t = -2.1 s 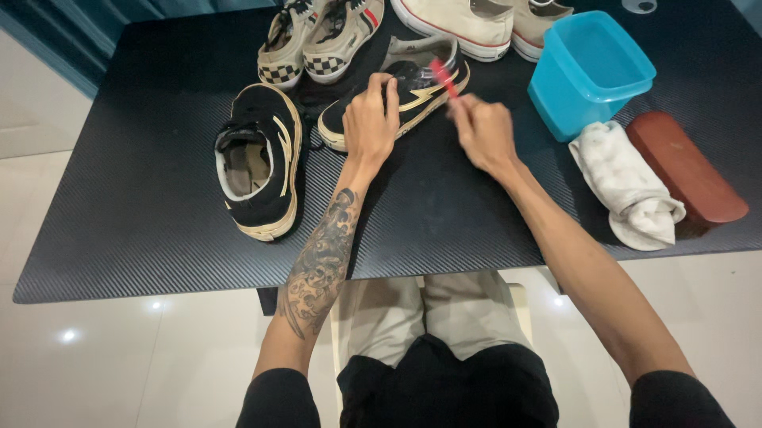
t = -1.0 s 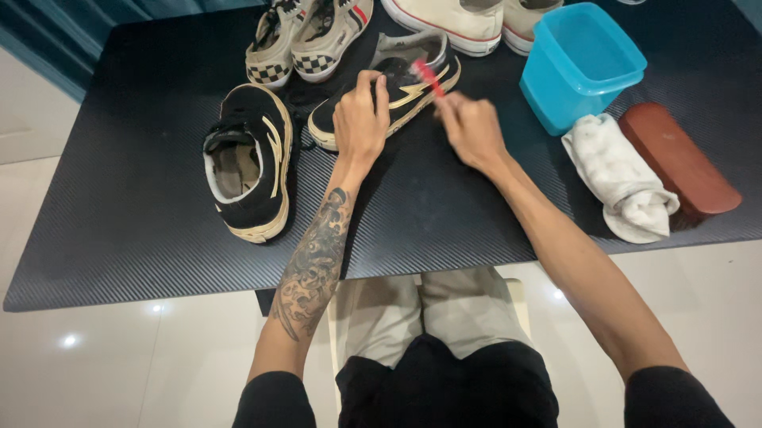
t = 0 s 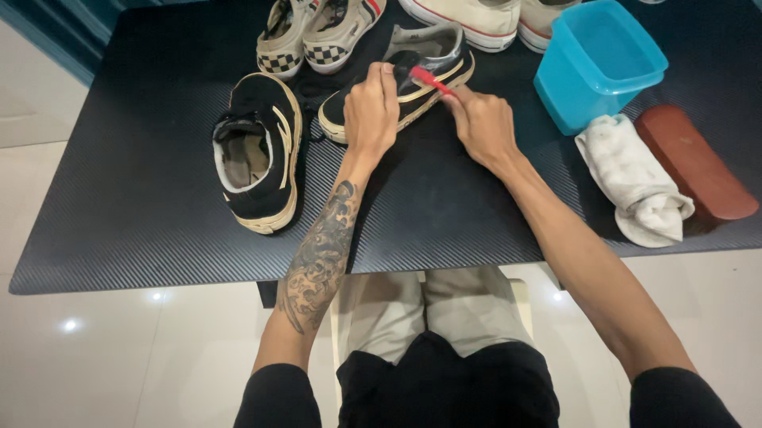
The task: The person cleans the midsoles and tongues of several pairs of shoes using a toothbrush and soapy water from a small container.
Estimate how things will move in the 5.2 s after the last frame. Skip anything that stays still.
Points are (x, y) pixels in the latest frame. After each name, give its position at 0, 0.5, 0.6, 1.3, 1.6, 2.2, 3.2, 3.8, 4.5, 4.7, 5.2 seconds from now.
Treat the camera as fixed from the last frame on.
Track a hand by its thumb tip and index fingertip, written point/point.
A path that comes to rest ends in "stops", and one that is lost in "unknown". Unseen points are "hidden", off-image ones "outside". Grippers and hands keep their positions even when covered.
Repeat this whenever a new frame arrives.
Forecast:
red toothbrush: (437, 86) (431, 90) (433, 97) (451, 89) (440, 95) (457, 77) (458, 68) (473, 57) (480, 55) (469, 59) (478, 58)
right hand: (446, 98)/(452, 103) (445, 102)/(450, 111) (447, 107)/(451, 113) (459, 102)/(468, 110) (451, 104)/(459, 112) (465, 92)/(472, 109) (462, 86)/(464, 107) (477, 74)/(475, 90) (486, 69)/(484, 74) (480, 72)/(476, 76) (479, 74)/(477, 79)

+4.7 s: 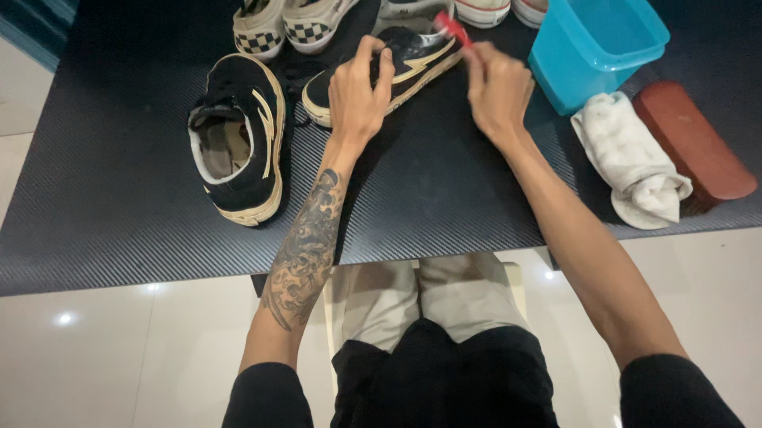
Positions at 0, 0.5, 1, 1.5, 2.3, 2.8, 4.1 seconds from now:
red toothbrush: (460, 36) (469, 34) (469, 35) (469, 37) (452, 45) (457, 44) (443, 51)
right hand: (471, 50)/(467, 54) (470, 52)/(468, 57) (468, 54)/(473, 72) (468, 56)/(474, 81) (450, 66)/(458, 70) (454, 64)/(461, 68) (441, 76)/(449, 74)

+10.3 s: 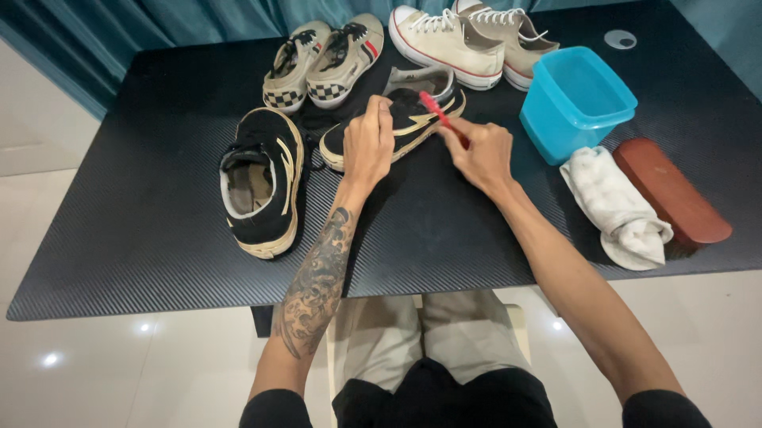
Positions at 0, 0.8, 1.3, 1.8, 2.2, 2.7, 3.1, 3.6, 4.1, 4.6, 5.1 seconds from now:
red toothbrush: (441, 115) (420, 132) (426, 128) (428, 126) (417, 123) (415, 119) (432, 102) (428, 109) (476, 90) (585, 87) (587, 85)
left hand: (382, 106)/(392, 108) (371, 100)/(393, 110) (374, 100)/(391, 111) (375, 102)/(392, 106) (357, 94)/(393, 107) (349, 91)/(393, 109) (353, 89)/(395, 110) (355, 92)/(394, 111) (397, 114)/(390, 104) (413, 146)/(360, 87) (405, 171)/(365, 98)
right hand: (441, 130)/(444, 125) (426, 144)/(425, 138) (433, 137)/(431, 130) (433, 135)/(429, 130) (421, 137)/(423, 129) (422, 133)/(418, 125) (437, 117)/(435, 114) (434, 122)/(431, 117) (482, 114)/(480, 117) (602, 87)/(620, 77) (581, 111)/(588, 95)

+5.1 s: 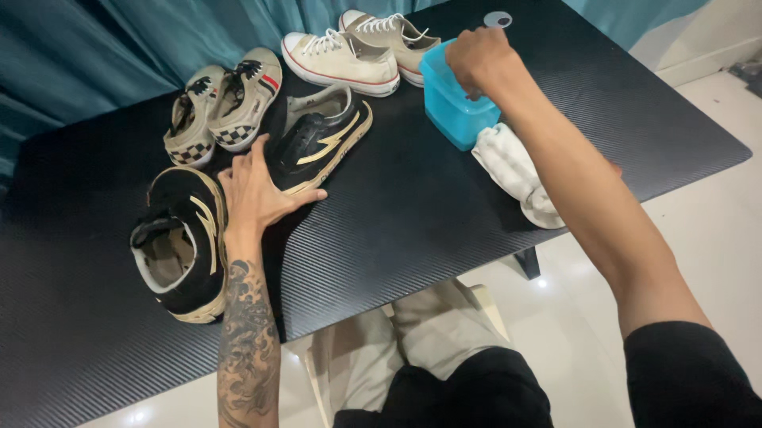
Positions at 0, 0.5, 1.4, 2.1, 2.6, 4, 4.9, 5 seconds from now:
black sneaker with cream lightning stripe: (316, 139) (323, 140) (322, 147) (308, 150) stops
red toothbrush: (470, 71) (470, 69) (472, 92) (354, 121) (328, 135) (352, 113) (349, 129) (364, 113)
left hand: (325, 194)/(265, 134) (329, 181)/(272, 141) (324, 179)/(285, 162) (302, 157)/(274, 157) (294, 150)/(284, 168) (298, 152)/(283, 167) (290, 149)/(281, 167) (289, 148)/(283, 169)
right hand: (475, 94)/(477, 78) (499, 55)/(491, 57) (489, 98)/(495, 97) (372, 128)/(367, 124) (344, 145)/(346, 162) (362, 125)/(364, 137) (357, 144)/(358, 149) (372, 128)/(372, 137)

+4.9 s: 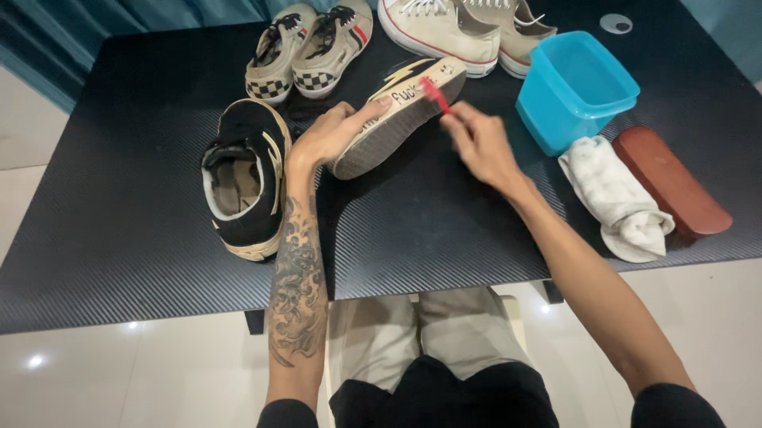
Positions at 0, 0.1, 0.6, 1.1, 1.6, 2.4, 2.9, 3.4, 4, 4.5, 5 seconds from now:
red toothbrush: (441, 101) (461, 89) (428, 103) (424, 102) (440, 88) (438, 96) (434, 95) (442, 91) (463, 75) stops
right hand: (445, 119)/(443, 125) (464, 107)/(461, 116) (430, 123)/(429, 127) (430, 123)/(426, 134) (447, 107)/(440, 120) (444, 113)/(442, 124) (447, 113)/(441, 127) (451, 109)/(451, 120) (471, 89)/(476, 107) (473, 86)/(482, 106) (472, 88)/(486, 110)

